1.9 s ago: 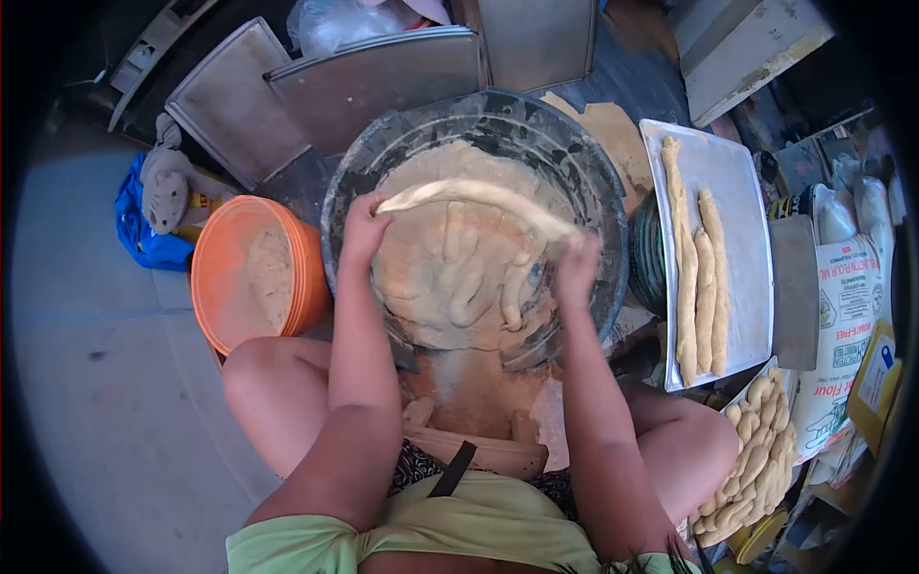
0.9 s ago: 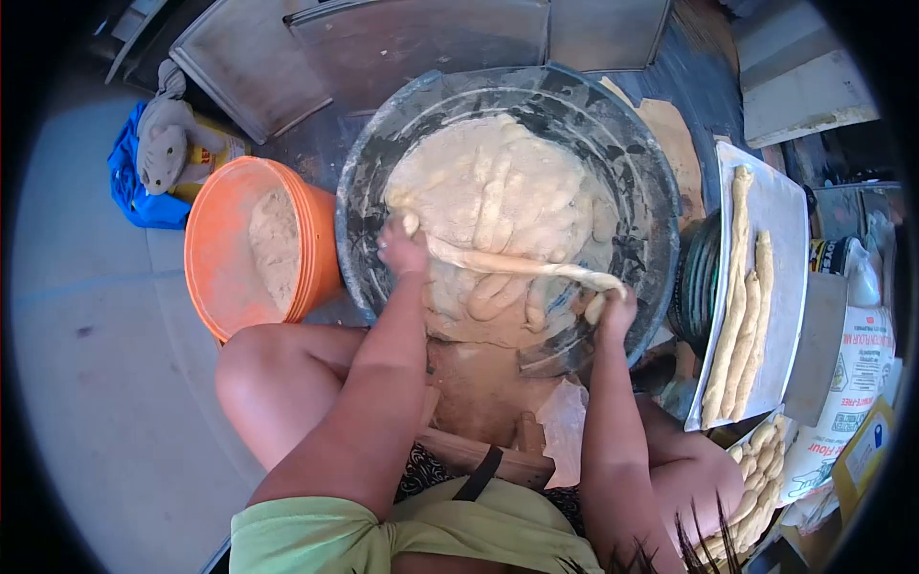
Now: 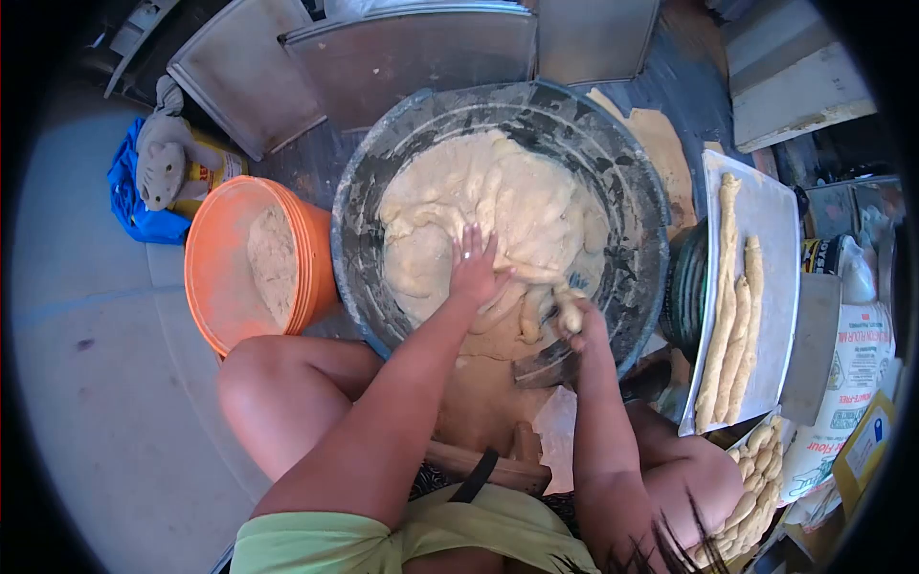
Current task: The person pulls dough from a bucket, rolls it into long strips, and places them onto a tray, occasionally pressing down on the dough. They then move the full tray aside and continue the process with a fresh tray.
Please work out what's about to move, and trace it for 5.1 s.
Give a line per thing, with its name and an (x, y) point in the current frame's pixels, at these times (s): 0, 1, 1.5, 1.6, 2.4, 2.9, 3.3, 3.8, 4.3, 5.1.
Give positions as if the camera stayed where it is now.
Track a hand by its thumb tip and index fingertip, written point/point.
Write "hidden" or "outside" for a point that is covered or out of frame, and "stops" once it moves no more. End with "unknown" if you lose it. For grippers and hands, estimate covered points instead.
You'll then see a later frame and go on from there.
long thick dough strip: (500, 264) (277, 183) (732, 230) (766, 242) (816, 265) (776, 298) (768, 327) (770, 308) (795, 336) (762, 315)
shorter dough strip: (754, 323) (754, 323) (754, 323) (754, 323) (754, 323) (754, 323) (754, 323) (748, 350) (810, 389) (773, 338)
right hand: (578, 294)/(571, 288) (508, 356)/(511, 333) unknown

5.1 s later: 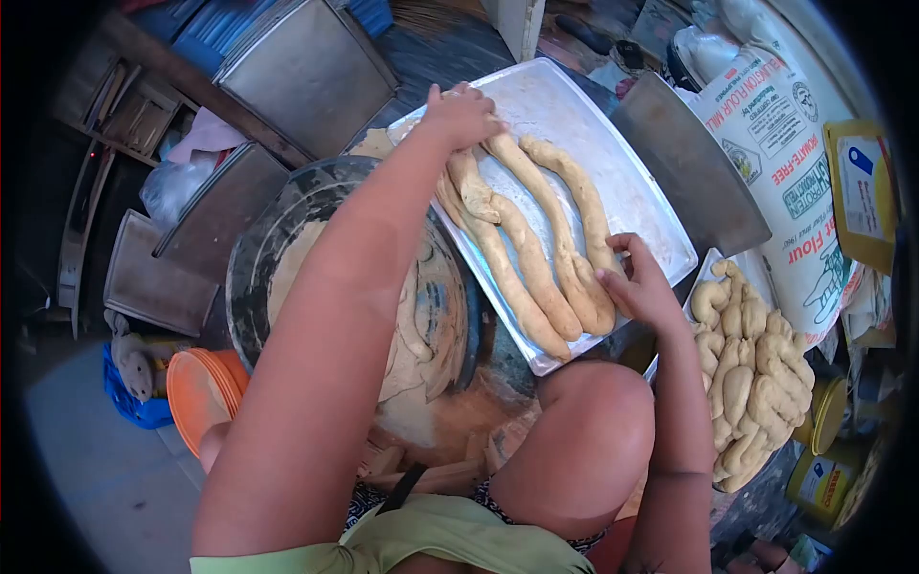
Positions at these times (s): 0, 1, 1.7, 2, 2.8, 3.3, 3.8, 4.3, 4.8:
long thick dough strip: (543, 194) (524, 219) (501, 188) stops
shorter dough strip: (589, 201) (578, 205) (567, 219) (546, 223) (532, 207) (538, 232) (545, 252) (545, 260) (561, 247)
left hand: (505, 126)/(491, 105) (523, 195)/(503, 165) (502, 157)/(494, 119) (540, 167)/(542, 143) (487, 111)/(493, 103) (565, 207)/(565, 174) (580, 292)/(599, 254) (491, 296)/(478, 253) (341, 360)/(334, 353)
right hand: (601, 279)/(609, 236) (580, 229)/(597, 202) (541, 182)/(555, 152) (549, 194)/(559, 174) (556, 210)/(560, 192) (565, 278)/(575, 257) (686, 275)/(679, 270) (683, 243)/(682, 223) (650, 235)/(652, 220)

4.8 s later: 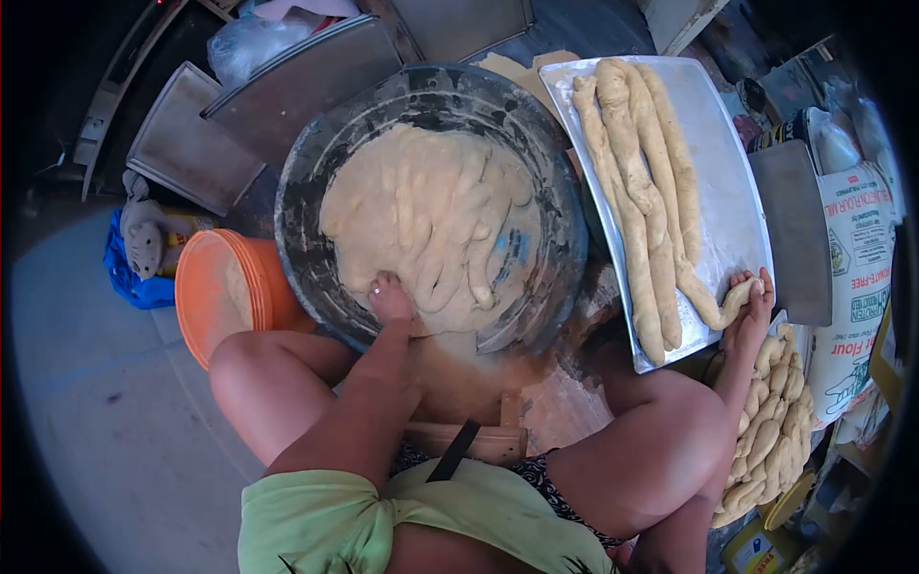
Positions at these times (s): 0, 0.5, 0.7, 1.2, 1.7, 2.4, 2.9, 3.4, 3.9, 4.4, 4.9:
shorter dough strip: (689, 255) (681, 254) (674, 249) (699, 243) (697, 258) (697, 259) (705, 272) (688, 242) (684, 226) (692, 181) (692, 181)
left hand: (393, 282)/(386, 271) (385, 256)/(387, 250) (456, 185)/(469, 199) (785, 295)/(764, 267) (387, 203)/(396, 198) (461, 163)/(443, 151) (746, 314)/(740, 282) (688, 360)/(696, 320) (658, 314)/(635, 257) (610, 213)/(606, 211) (401, 227)/(397, 231)
right hand: (758, 280)/(760, 266) (759, 284)/(762, 269) (761, 285)/(763, 267) (779, 271)/(779, 252) (799, 233)/(792, 206) (774, 205)/(763, 177) (858, 267)/(868, 239) (717, 260)/(717, 230) (701, 294)/(698, 263) (708, 232)/(713, 201) (538, 227)/(533, 195)

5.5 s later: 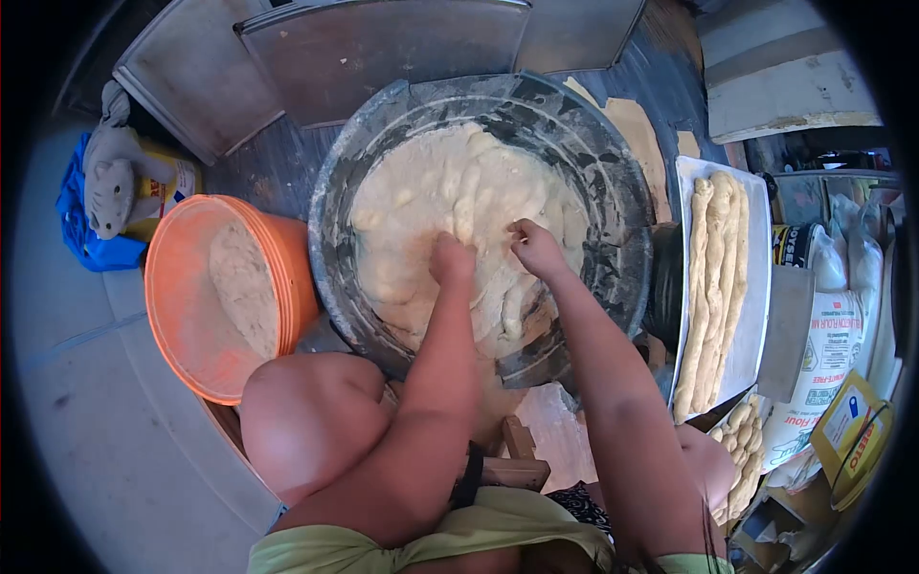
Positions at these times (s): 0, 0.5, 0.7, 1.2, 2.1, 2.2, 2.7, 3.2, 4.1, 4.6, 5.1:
thin dough strip: (462, 230) (476, 200) (502, 131) (455, 245) (500, 152) (507, 152) (480, 153) (526, 173) (443, 253) (476, 291) (650, 329)
left hand: (473, 243)/(456, 241) (473, 187)/(467, 181) (458, 170)/(443, 158) (451, 196)/(465, 201) (376, 174)/(390, 176) (370, 171)/(385, 169) (431, 221)/(422, 217) (474, 204)/(477, 185) (452, 226)/(433, 203) (449, 276)/(413, 254) (532, 327)/(525, 314)
right hand: (515, 239)/(513, 224) (476, 187)/(473, 163) (556, 93)/(546, 86) (511, 245)/(489, 215) (636, 155)/(634, 149) (675, 181)/(671, 174) (521, 239)/(515, 211) (598, 134)/(591, 128) (471, 279)/(471, 248) (551, 348)/(544, 338) (782, 461)/(784, 431)

